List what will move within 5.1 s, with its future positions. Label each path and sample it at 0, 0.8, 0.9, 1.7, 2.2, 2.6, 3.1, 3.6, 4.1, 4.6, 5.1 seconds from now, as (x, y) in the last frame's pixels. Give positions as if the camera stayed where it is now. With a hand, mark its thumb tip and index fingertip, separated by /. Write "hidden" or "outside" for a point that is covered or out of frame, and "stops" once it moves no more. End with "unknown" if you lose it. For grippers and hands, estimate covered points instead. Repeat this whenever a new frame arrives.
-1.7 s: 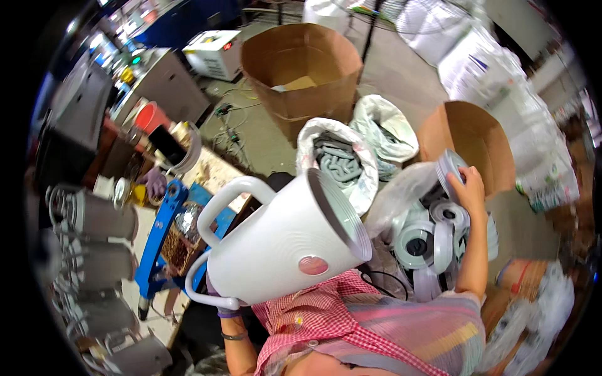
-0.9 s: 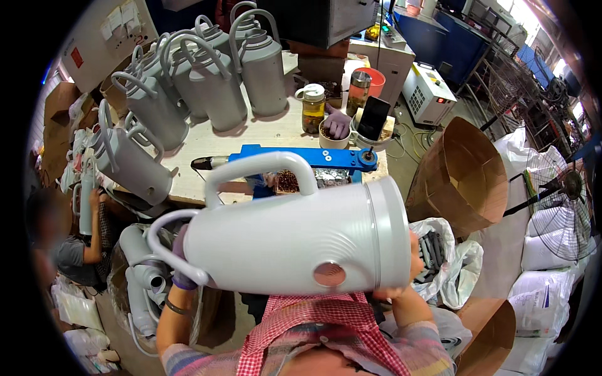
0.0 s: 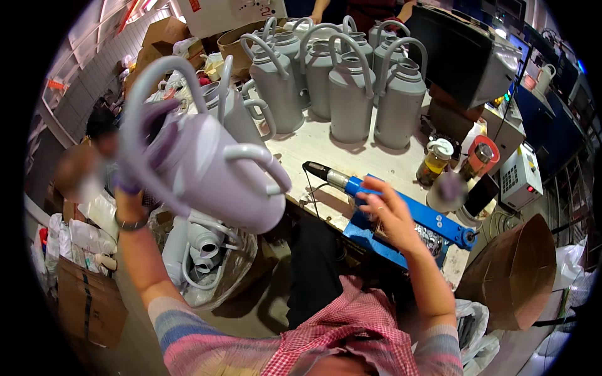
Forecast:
grey plastic thermos shell: (218, 174) (236, 130) stops
round grey thermos base cap: (267, 209) (256, 166) (255, 167) (255, 160) stops
grey plastic thermos shell: (351, 101) (352, 102) (351, 103) (437, 290) (489, 316) (475, 313) hidden hidden hidden (465, 313) (460, 253)
left hand: (174, 127)/(176, 107) (221, 81)/(210, 82) (220, 80)/(208, 82) (367, 249)/(377, 233) (392, 228)/(392, 223) (391, 225)/(391, 220) (472, 235)/(472, 228) (472, 238)/(478, 223) (447, 236)/(452, 229) (472, 236)/(476, 226) (426, 232)/(423, 236)
right hand: (371, 199)/(367, 182) (346, 45)/(355, 55) (346, 43)/(356, 56) (531, 301)/(530, 279) (509, 358)/(510, 344) (504, 357)/(504, 345) unknown

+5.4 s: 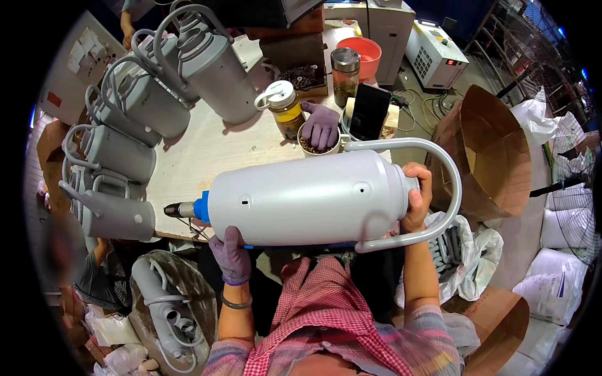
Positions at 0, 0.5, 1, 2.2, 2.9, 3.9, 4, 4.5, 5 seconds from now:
grey plastic thermos shell: (306, 199) (314, 200) (285, 197) (305, 182) (311, 195) (290, 203) (290, 201) (293, 205) (321, 210)
grey plastic side handle: hidden hidden hidden (470, 269) (513, 161) (299, 146) (297, 145) (294, 161) (328, 139)
left hand: (227, 224)/(239, 223) (220, 225)/(220, 217) (208, 220)/(214, 206) (226, 208)/(233, 197) (250, 213)/(252, 206) (252, 217)/(255, 213) (254, 216)/(256, 213) (259, 220)/(261, 215) (262, 224)/(259, 213)
right hand: (413, 191)/(407, 173) (414, 198)/(416, 173) (408, 266)/(411, 267) (457, 269)/(460, 268) (517, 211)/(505, 183) (315, 155)/(341, 169) (315, 156)/(342, 168) (304, 169)/(331, 173) (297, 144)/(313, 139)

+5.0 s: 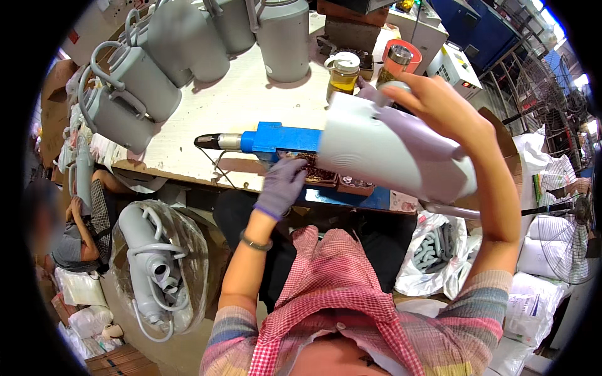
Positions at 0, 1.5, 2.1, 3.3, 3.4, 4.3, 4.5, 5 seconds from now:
grey plastic thermos shell: (393, 150) (449, 193) (445, 190) (440, 192) (440, 191) (428, 158) stops
grey plastic side handle: (414, 97) (484, 187) (480, 188) (477, 189) (478, 188) (446, 132) (445, 139) (443, 145)
left hand: (304, 172)/(303, 161) (355, 173)/(358, 155) (410, 150)/(410, 136) (382, 162)/(387, 150) (403, 152)/(408, 139) (386, 143)/(383, 155) (392, 142)/(388, 157) (395, 146)/(390, 159)
right hand: (395, 91)/(396, 96) (482, 188)/(481, 189) (477, 189)/(477, 190) (474, 191)/(474, 191) (474, 190)/(474, 191) (435, 126)/(445, 132) (436, 135)/(448, 144) (431, 143)/(445, 147)

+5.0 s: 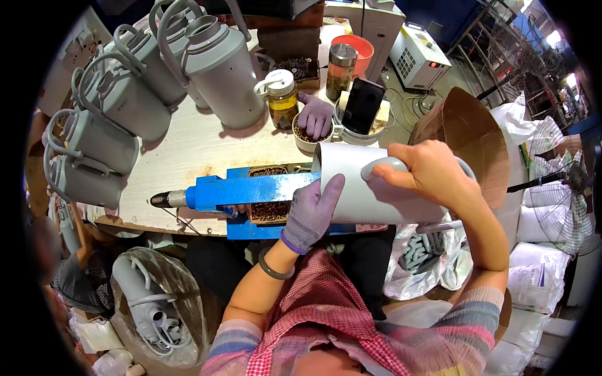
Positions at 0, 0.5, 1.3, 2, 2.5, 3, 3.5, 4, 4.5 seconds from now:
grey plastic thermos shell: (381, 186) (384, 184) (395, 306) (334, 230) (320, 246) (276, 276) (233, 255) (183, 253) (144, 270)
grey plastic side handle: (397, 166) (399, 164) (464, 264) (324, 151) (302, 173) (233, 209) (200, 246) (172, 256) (80, 248)
round grey thermos base cap: hidden hidden hidden (434, 351) (423, 269) (362, 296) (319, 219) (263, 180) (193, 206)
left hand: (340, 177)/(341, 187) (344, 176)/(347, 184) (346, 269)/(355, 261) (294, 246)/(296, 231) (246, 257)/(254, 242) (174, 288)/(192, 279) (145, 309)/(144, 294) (115, 339)/(101, 322) (86, 341)/(83, 328)
right hand: (380, 170)/(402, 165) (378, 172)/(401, 165) (492, 283)/(473, 282) (422, 364)/(432, 356) (400, 333)/(441, 300) (361, 355)/(360, 342) (347, 217)/(301, 172) (257, 201)/(241, 199) (179, 295)/(157, 237)

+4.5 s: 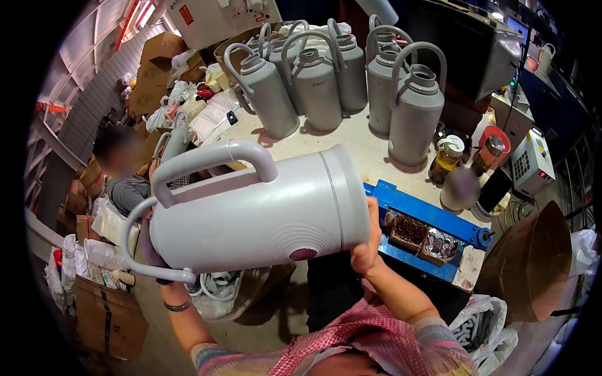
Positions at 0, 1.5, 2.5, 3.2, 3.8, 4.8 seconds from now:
grey plastic thermos shell: (254, 218) (249, 128) stops
grey plastic thermos shell: (415, 120) (404, 116) (475, 307) (490, 309) (450, 340) (454, 334)
grey plastic side handle: (209, 157) (270, 107) stops
round grey thermos base cap: (349, 197) (266, 155) stops
left hand: (145, 223)/(155, 212) (236, 127)/(243, 112) (399, 267)/(409, 257) (410, 235)/(407, 225) (407, 235)/(401, 231) (483, 233)/(485, 227)
right hand: (358, 248)/(345, 199) (544, 111)/(538, 137) (531, 343)/(527, 329) (520, 355)/(519, 346) (509, 335)/(514, 322) (511, 347)/(510, 342)

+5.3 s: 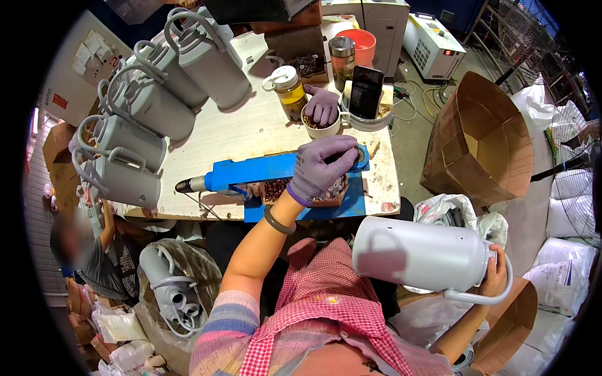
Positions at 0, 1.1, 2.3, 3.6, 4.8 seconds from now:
grey plastic thermos shell: (421, 256) (426, 255) (418, 259) (430, 247) (332, 164)
left hand: (351, 150)/(353, 140) (328, 194)/(332, 179) (292, 170)/(301, 156) (355, 154)/(356, 140) (249, 190)/(264, 179)
right hand: (494, 258)/(491, 249) (502, 267)/(499, 255) (492, 266)/(494, 251) (508, 265)/(503, 251) (438, 159)/(432, 142)

